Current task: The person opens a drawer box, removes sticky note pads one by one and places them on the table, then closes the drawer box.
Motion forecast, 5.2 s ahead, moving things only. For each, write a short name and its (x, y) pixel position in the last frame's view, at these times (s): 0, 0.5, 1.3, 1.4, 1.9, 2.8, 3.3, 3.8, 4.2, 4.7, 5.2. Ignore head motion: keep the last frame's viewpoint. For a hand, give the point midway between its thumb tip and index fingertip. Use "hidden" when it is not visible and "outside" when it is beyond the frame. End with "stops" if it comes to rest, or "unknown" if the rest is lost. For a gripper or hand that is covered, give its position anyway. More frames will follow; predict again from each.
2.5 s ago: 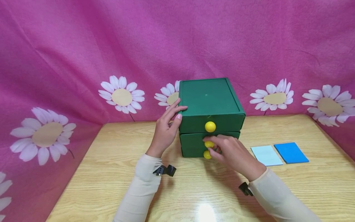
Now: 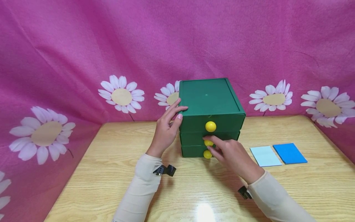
right hand: (206, 144) (204, 151) (207, 155) (207, 155) (206, 155) (205, 156) (206, 156) (206, 157) (206, 158) (206, 160) (206, 163)

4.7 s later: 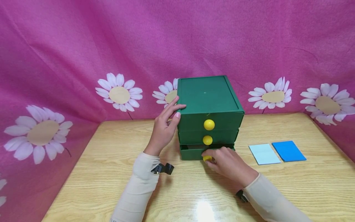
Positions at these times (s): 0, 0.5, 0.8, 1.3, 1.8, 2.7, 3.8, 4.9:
green drawer with yellow knob: (206, 154) (207, 156) (207, 157) (207, 159) (207, 161) (207, 164) (208, 170) (209, 177)
right hand: (205, 158) (204, 161) (204, 161) (205, 163) (205, 164) (206, 166) (206, 174) (208, 181)

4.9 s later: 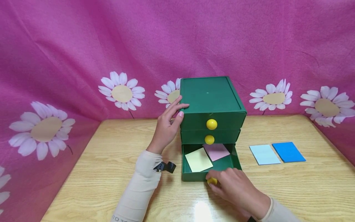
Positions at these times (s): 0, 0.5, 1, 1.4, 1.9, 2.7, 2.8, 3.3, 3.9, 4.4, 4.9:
right hand: (209, 180) (210, 181) (210, 184) (210, 184) (210, 184) (208, 171) (208, 170) (201, 166) (197, 161) (196, 157) (196, 157)

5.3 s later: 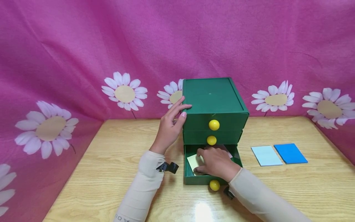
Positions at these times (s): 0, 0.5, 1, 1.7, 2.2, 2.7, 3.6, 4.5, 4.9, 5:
pale yellow sticky note pad: (200, 163) (200, 164) (200, 163) (200, 163) (201, 162) (202, 161) (205, 159) (207, 160) (211, 161) (212, 161)
right hand: (198, 162) (196, 163) (197, 164) (197, 163) (198, 163) (202, 162) (204, 160) (208, 160) (212, 161) (213, 161)

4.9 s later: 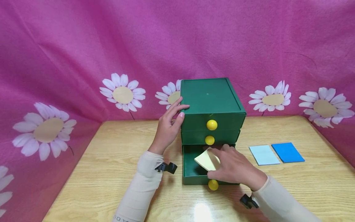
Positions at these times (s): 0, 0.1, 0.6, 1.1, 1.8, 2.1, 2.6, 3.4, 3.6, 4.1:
pale yellow sticky note pad: (209, 160) (210, 161) (218, 161) (223, 161) (233, 161) (237, 161) (244, 163) (254, 162) (257, 163) (264, 166)
right hand: (210, 160) (212, 161) (219, 161) (225, 161) (234, 161) (238, 161) (244, 162) (253, 163) (256, 164) (263, 165)

